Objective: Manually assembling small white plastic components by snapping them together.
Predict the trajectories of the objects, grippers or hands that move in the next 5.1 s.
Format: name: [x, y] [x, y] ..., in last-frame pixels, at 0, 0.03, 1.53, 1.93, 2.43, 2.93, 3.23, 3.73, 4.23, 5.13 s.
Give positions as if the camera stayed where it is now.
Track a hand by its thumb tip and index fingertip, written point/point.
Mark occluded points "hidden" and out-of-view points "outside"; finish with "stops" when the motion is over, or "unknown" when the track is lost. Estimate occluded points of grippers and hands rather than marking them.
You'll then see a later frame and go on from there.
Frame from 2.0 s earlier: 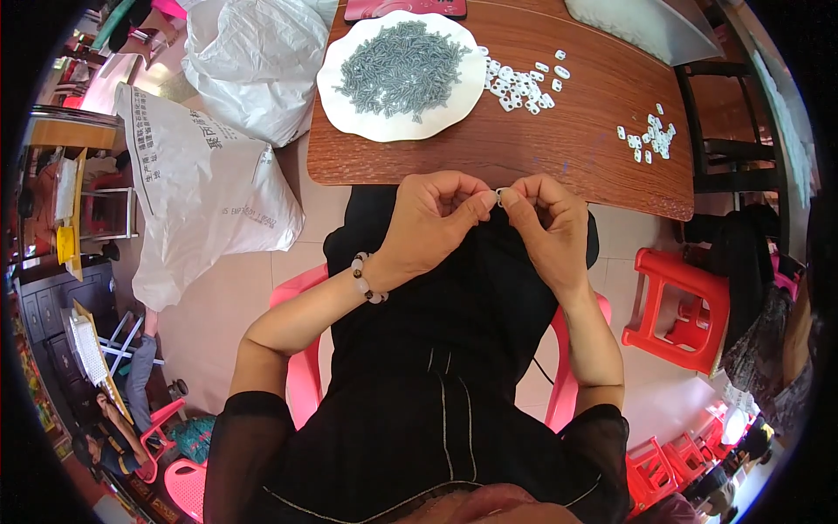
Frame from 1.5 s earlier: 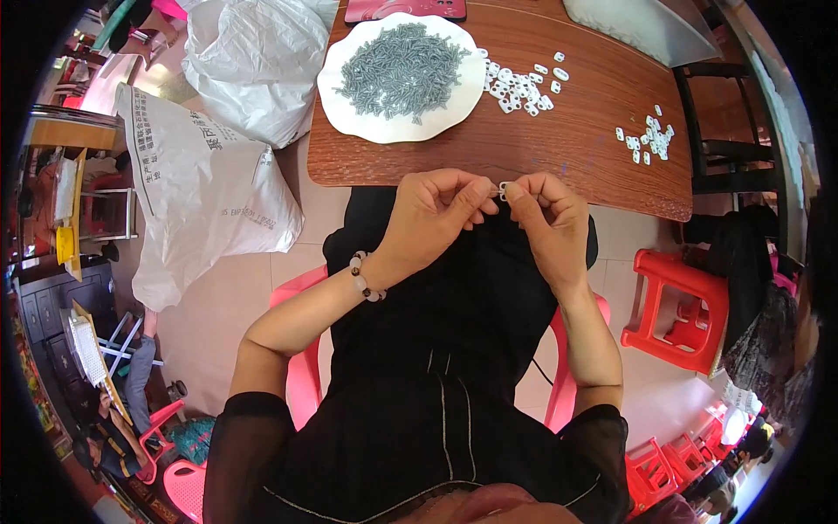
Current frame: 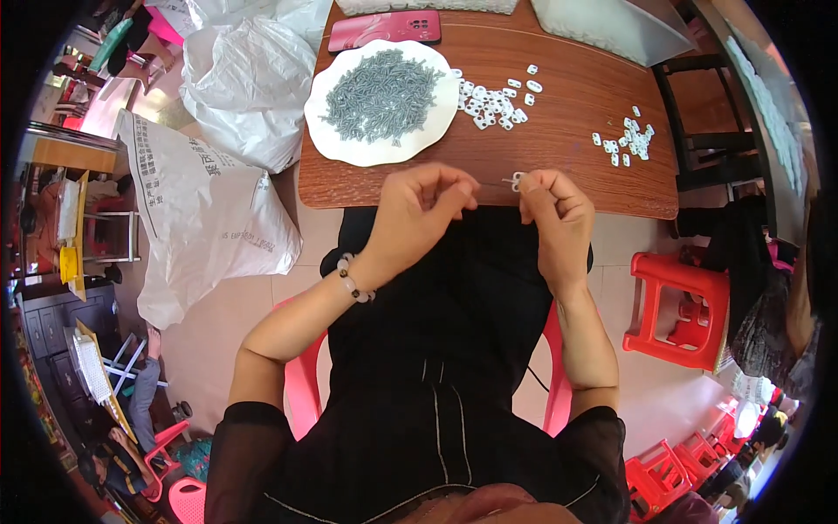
small white plastic shell: [519, 181] [525, 179] [530, 182] [536, 174] [547, 177] [501, 201] [499, 203] [493, 205] [490, 205] [485, 228]
small white plastic shell: [534, 86] [534, 86] [541, 88] [546, 93] [484, 154] [468, 198] [468, 198] [470, 202] [472, 203] [477, 224]
small gray pin: [507, 179] [513, 178] [518, 180] [524, 171] [536, 174] [490, 202] [487, 203] [483, 206] [483, 206] hidden
left hand: [471, 184]/[476, 189] [471, 177]/[477, 181] [540, 90]/[536, 80] [546, 92]/[541, 86] [479, 152]/[483, 149] [455, 197]/[469, 190] [457, 199]/[470, 190] [458, 202]/[472, 193] [458, 205]/[468, 193] [465, 219]/[474, 222]
right hand: [524, 183]/[518, 190] [530, 180]/[523, 187] [536, 186]/[533, 190] [541, 178]/[535, 183] [557, 178]/[543, 187] [506, 199]/[506, 202] [504, 200]/[504, 205] [497, 203]/[500, 209] [496, 202]/[501, 208] [481, 238]/[472, 190]

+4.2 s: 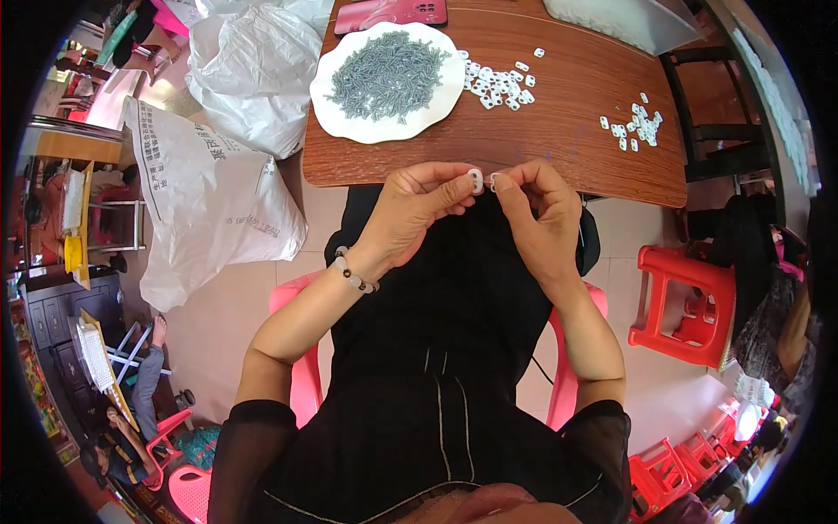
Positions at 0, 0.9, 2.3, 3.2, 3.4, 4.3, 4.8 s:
small white plastic shell: [495, 182] [490, 204] [498, 213] [503, 224] [505, 226] [520, 167] [535, 152]
small white plastic shell: [477, 181] [481, 199] [490, 216] [498, 226] [502, 228] [514, 165] [530, 150]
left hand: [462, 183]/[473, 171] [469, 194]/[479, 199] [486, 207]/[490, 231] [488, 221]/[495, 233] [490, 225]/[499, 237] [504, 157]/[518, 183] [521, 140]/[524, 173]
right hand: [500, 179]/[506, 186] [485, 213]/[476, 165] [484, 240]/[479, 197] [482, 248]/[477, 198] [485, 246]/[478, 203] [535, 171]/[500, 140] [541, 158]/[520, 123]

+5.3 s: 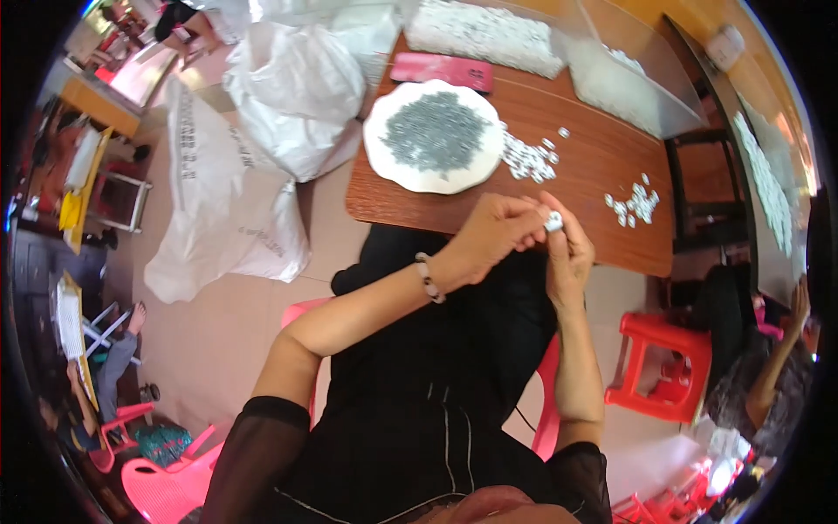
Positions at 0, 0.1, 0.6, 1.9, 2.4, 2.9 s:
small white plastic shell: [554, 221] [549, 218] [602, 119] hidden hidden hidden
small white plastic shell: [551, 220] [546, 218] [599, 119] hidden hidden hidden
left hand: [545, 211]/[541, 234] [543, 207]/[537, 234] [600, 114]/[598, 129] [521, 163]/[518, 163] [495, 254]/[497, 251] [494, 253]/[497, 253]
right hand: [556, 227]/[545, 196] [563, 234]/[551, 200] [549, 231]/[532, 211] [508, 240]/[503, 231] [534, 209]/[531, 203] [526, 138]/[516, 118]

